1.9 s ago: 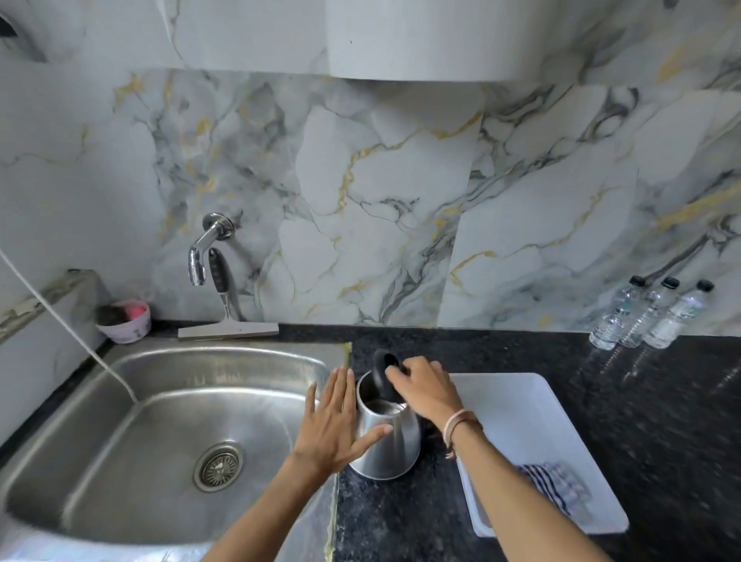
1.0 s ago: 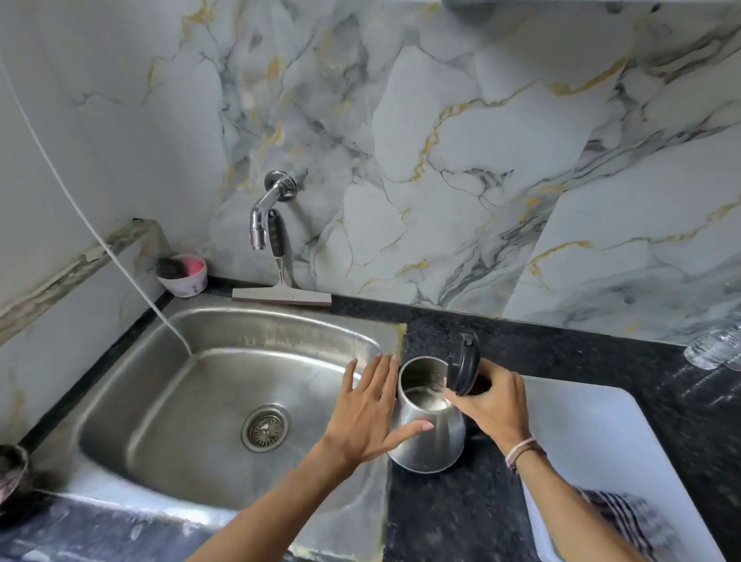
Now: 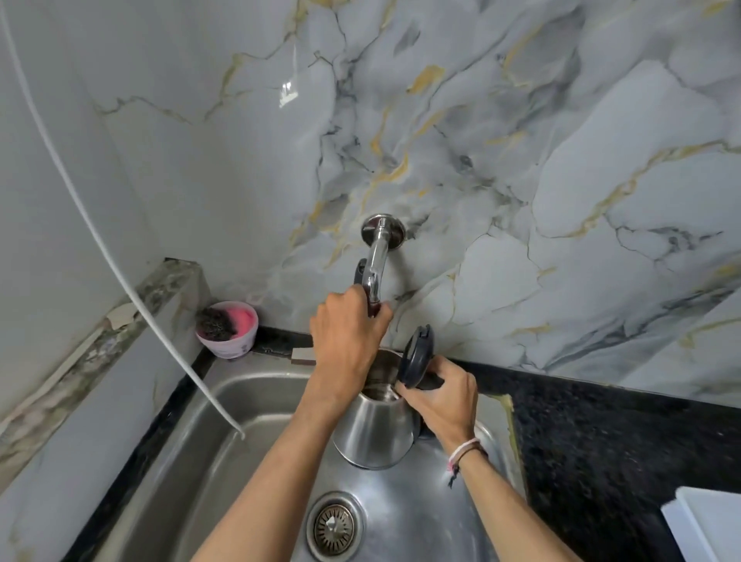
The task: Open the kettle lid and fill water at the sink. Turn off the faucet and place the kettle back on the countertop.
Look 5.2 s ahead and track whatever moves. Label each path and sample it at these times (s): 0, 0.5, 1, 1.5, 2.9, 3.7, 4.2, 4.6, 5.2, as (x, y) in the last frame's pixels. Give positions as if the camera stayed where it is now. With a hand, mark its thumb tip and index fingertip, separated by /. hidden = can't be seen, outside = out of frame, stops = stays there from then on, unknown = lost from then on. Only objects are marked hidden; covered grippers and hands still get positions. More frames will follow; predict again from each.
steel kettle with black lid: (376, 415) (380, 396) (392, 402) (383, 410) outside outside outside outside outside
left hand: (386, 302)/(361, 317) (371, 314)/(377, 299) (366, 317)/(379, 296) (367, 318)/(377, 299) outside/(485, 459) outside/(649, 530) (694, 509)/(618, 453) (679, 515)/(618, 456) outside
right hand: (394, 379)/(415, 377) (402, 366)/(422, 366) (411, 370)/(432, 370) (399, 378)/(421, 377) (556, 545)/(577, 531) outside (691, 496)/(657, 483) (690, 501)/(672, 507) outside

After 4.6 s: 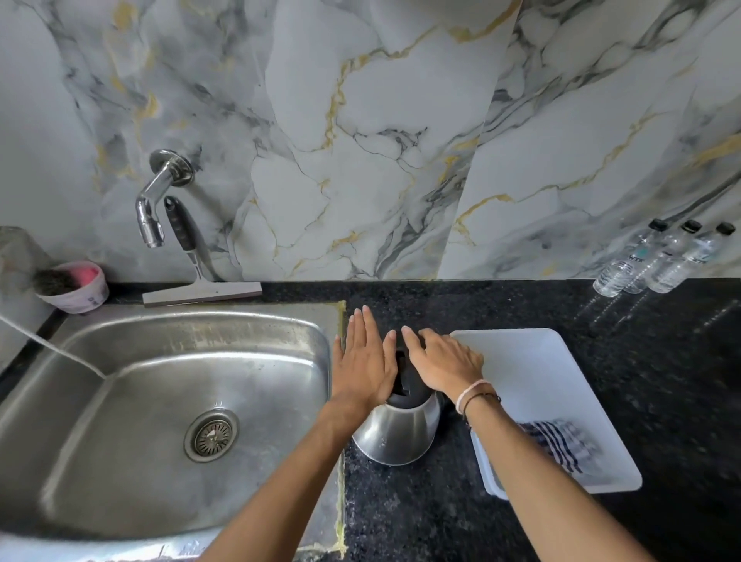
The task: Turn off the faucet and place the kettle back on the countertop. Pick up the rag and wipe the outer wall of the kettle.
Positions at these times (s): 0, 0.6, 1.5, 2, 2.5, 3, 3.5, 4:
blue and white checked rag: (558, 446) (558, 446) (468, 463) (404, 427) (380, 440) (369, 423) (413, 448) (361, 416)
left hand: (388, 334)/(364, 309) (484, 364)/(483, 334) (428, 476)/(432, 442) (378, 421)/(354, 403) (353, 432)/(345, 411) (329, 378)/(356, 362) (387, 448)/(356, 446) (341, 374)/(360, 364)
right hand: (407, 327)/(419, 342) (533, 399)/(511, 382) (486, 318)/(478, 315) (363, 346)/(359, 329) (358, 351)/(356, 326) (360, 353)/(356, 326) (363, 349)/(370, 337) (371, 367)/(375, 356)

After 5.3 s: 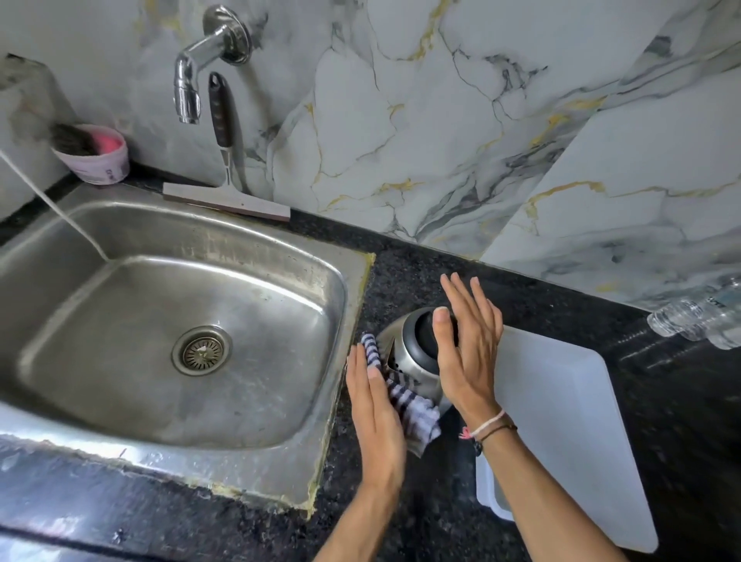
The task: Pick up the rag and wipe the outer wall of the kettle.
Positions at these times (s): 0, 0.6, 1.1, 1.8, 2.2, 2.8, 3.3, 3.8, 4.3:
blue and white checked rag: (402, 394) (383, 425) (483, 379) (437, 384) (471, 391) (453, 393) (417, 412) (558, 472) (560, 475)
left hand: (375, 358)/(372, 334) (359, 391)/(359, 373) (516, 303)/(516, 294) (429, 319)/(452, 289) (426, 316)/(449, 286) (425, 316)/(446, 283) (425, 317)/(444, 283) (578, 406)/(574, 345) (527, 440)/(511, 419)
right hand: (446, 306)/(444, 277) (443, 304)/(444, 280) (490, 342)/(495, 304) (435, 424)/(418, 361) (478, 419)/(477, 360) (462, 444)/(482, 375) (457, 432)/(439, 385) (583, 443)/(527, 420) (580, 489)/(556, 450)

